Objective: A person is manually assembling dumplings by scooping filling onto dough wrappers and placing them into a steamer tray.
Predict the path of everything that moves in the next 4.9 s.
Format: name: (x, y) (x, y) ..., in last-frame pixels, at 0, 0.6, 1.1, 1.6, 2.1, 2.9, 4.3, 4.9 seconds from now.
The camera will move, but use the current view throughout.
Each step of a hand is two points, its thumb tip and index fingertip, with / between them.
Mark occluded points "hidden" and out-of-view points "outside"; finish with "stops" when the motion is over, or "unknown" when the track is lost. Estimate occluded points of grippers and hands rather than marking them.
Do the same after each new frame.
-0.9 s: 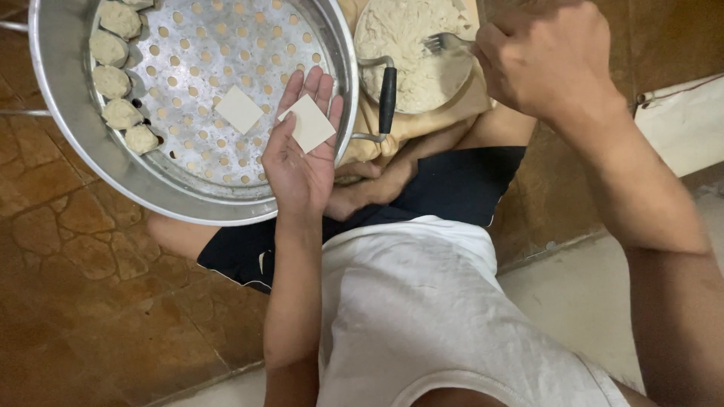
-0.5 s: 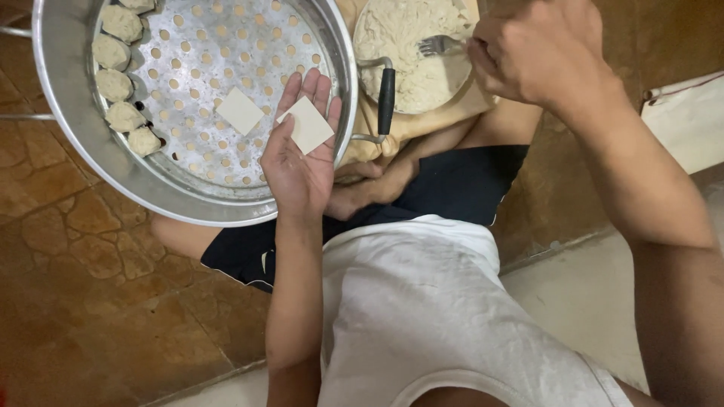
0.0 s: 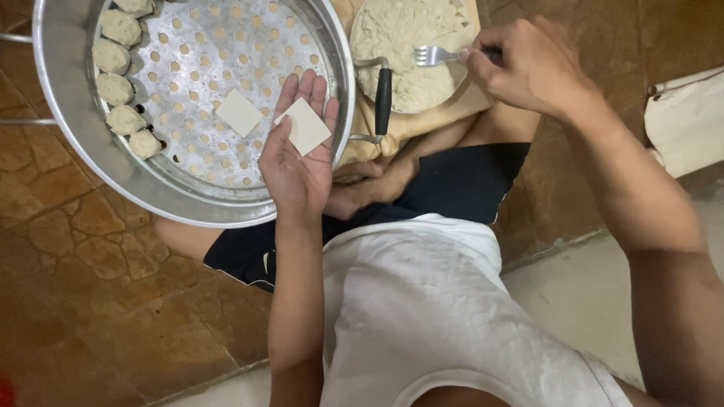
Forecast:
metal fork: (455, 55) (455, 62) (456, 59) (462, 74) (390, 122) (383, 129) (405, 133) (406, 115)
square dough wrapper: (303, 125) (301, 127) (301, 127) (315, 133) (329, 170) (316, 179) (332, 158) (329, 160)
dollop of pale filling: hidden hidden hidden (408, 65) (332, 149) (314, 170) (344, 149) (342, 146)
left hand: (288, 117)/(294, 79) (286, 118)/(292, 80) (285, 118)/(292, 80) (292, 124)/(306, 82) (294, 157)/(329, 100) (280, 178)/(301, 116) (320, 166)/(339, 132) (319, 169)/(344, 134)
right hand: (467, 52)/(480, 72) (464, 62)/(465, 76) (468, 60)/(467, 76) (480, 76)/(478, 84) (437, 103)/(400, 117) (402, 126)/(383, 109) (427, 96)/(405, 112) (423, 99)/(448, 113)

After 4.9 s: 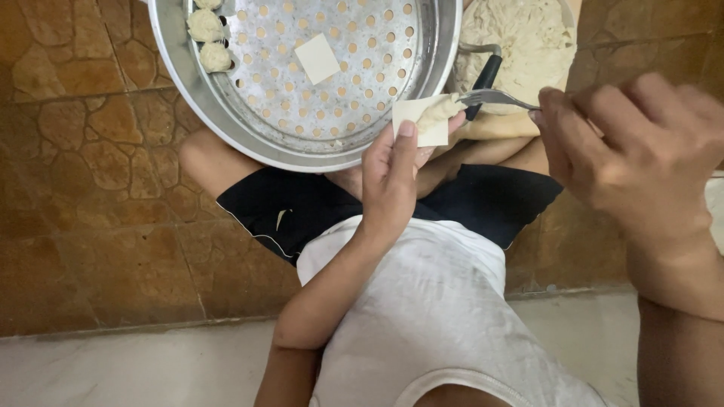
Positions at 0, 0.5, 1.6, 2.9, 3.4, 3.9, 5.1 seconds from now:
metal fork: (512, 101) (501, 99) (526, 124) (528, 128) (521, 144) (538, 129) (544, 125)
square dough wrapper: (421, 121) (414, 113) (431, 128) (435, 125) (437, 128) (449, 134) (458, 127)
dollop of pale filling: (439, 111) (427, 106) (450, 120) (450, 117) (450, 126) (464, 131) (468, 121)
left hand: (413, 124)/(440, 101) (407, 120)/(443, 98) (423, 133)/(441, 139) (423, 132)/(419, 167) (425, 122)/(461, 107) (434, 124)/(461, 116) (446, 127)/(473, 127)
right hand: (539, 89)/(556, 110) (568, 104)/(518, 88) (565, 98)/(544, 104) (581, 131)/(549, 122) (569, 126)/(544, 135) (565, 119)/(567, 123) (576, 116)/(582, 120)

